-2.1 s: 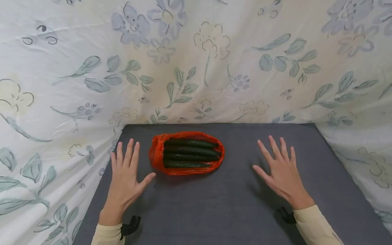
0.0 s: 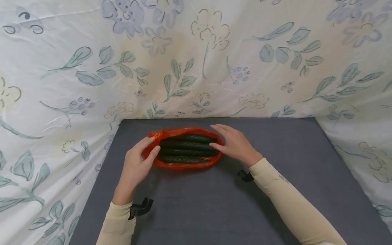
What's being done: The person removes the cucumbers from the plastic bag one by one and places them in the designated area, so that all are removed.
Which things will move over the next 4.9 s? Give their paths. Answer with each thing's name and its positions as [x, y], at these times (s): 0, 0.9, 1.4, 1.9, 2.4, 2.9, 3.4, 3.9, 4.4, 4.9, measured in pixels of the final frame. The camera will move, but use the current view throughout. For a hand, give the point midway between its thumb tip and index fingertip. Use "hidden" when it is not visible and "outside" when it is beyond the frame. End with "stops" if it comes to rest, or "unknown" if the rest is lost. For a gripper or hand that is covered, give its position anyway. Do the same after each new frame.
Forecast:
dark green cucumber: [187, 145] [187, 145] [187, 145] [186, 146] [186, 145] [185, 144] [186, 142] [187, 140] [193, 138] [201, 137]
right hand: [212, 136] [205, 143] [200, 146] [198, 149] [198, 150] [200, 146] [205, 144] [210, 140] [217, 139] [226, 138]

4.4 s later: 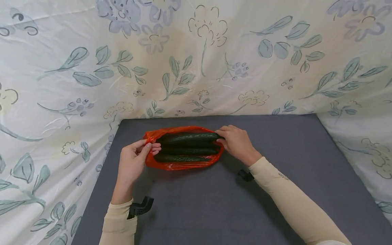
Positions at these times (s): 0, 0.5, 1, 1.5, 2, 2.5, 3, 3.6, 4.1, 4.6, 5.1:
dark green cucumber: [193, 137] [200, 136] [210, 134] [220, 131] [233, 129] [243, 128] [248, 129] [252, 129] [253, 132] stops
right hand: [217, 137] [226, 136] [234, 134] [244, 132] [256, 131] [266, 130] [271, 131] [274, 130] [274, 132] [273, 135] [273, 136]

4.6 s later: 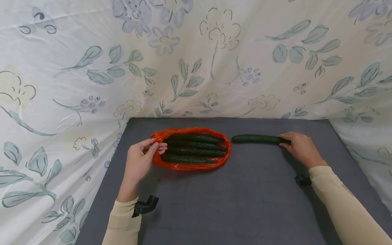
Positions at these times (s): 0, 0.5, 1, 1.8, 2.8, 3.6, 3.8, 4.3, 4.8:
right hand: [283, 141] [283, 142] [282, 142] [271, 136] [244, 132] [227, 134] [223, 134] [216, 137] [210, 140]

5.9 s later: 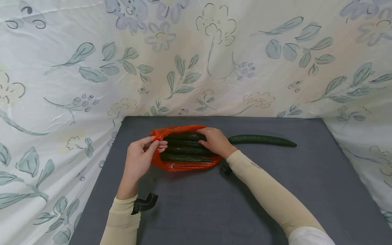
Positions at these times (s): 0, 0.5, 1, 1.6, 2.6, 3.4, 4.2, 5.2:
dark green cucumber: [190, 137] [190, 137] [190, 137] [189, 136] [191, 140] [195, 139] [205, 137] [230, 136]
right hand: [198, 138] [198, 138] [198, 138] [198, 136] [202, 140] [214, 139] [227, 137] [252, 137]

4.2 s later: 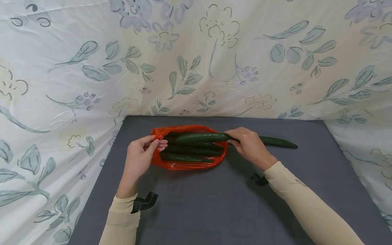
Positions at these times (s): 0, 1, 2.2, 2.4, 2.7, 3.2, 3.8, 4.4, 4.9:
dark green cucumber: [206, 138] [232, 137] [259, 140] [260, 141] [261, 147] [260, 149] [260, 150] [260, 152] [264, 150]
right hand: [228, 138] [253, 138] [280, 145] [282, 146] [281, 150] [279, 152] [278, 154] [276, 153] [273, 151]

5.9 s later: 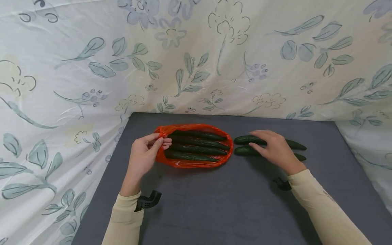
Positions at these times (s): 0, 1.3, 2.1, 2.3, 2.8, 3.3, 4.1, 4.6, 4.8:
right hand: [252, 141] [225, 146] [213, 150] [210, 151] [205, 156] [203, 160] [203, 161] [203, 154] [205, 153]

